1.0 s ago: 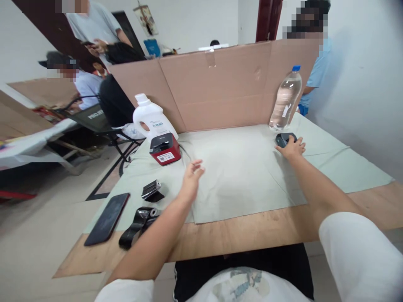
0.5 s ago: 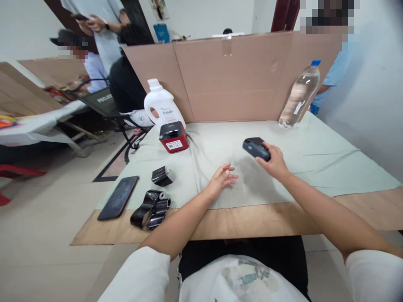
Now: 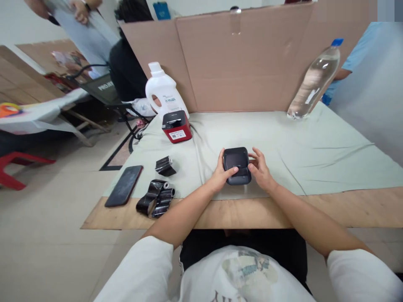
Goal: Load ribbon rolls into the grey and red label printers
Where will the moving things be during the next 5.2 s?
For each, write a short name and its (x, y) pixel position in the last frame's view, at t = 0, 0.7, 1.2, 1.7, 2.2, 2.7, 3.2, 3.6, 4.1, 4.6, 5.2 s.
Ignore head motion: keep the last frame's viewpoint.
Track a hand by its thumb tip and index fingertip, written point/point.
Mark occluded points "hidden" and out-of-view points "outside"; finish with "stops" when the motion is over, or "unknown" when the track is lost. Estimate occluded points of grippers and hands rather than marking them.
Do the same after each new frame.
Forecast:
grey label printer: (237, 165) (245, 170) (244, 172) (246, 175) (243, 175) (242, 176) (242, 174) (243, 173) (242, 174) stops
black ribbon roll with loose tail: (164, 199) (164, 199) (164, 199) (164, 199) (164, 199) (164, 199) (164, 199) (162, 204) (212, 205) (246, 176) (249, 182)
small white and black roll: hidden hidden hidden (247, 167) (247, 167) (247, 169) (194, 176) (187, 192) stops
left hand: (238, 167)/(226, 148) (234, 168)/(232, 153) (235, 167)/(233, 155) (238, 170)/(236, 158) (232, 165)/(235, 161) (242, 167)/(245, 166) (191, 174)/(194, 173) (165, 194)/(176, 178) (207, 208)/(216, 198) (245, 169)/(251, 165) (239, 160)/(235, 158)
right hand: (248, 166)/(252, 149) (247, 167)/(247, 154) (252, 166)/(251, 152) (258, 157)/(254, 152) (254, 159)/(247, 153) (254, 159)/(247, 155) (250, 162)/(247, 156) (250, 162)/(247, 156) (252, 160)/(246, 156) (254, 159)/(247, 156) (255, 157)/(255, 159)

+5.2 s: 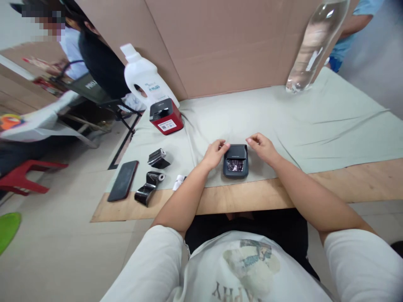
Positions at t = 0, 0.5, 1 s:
left hand: (230, 144)/(227, 143) (238, 151)/(232, 141) (239, 146)/(234, 141)
right hand: (246, 139)/(247, 141) (241, 153)/(241, 139) (247, 145)/(244, 138)

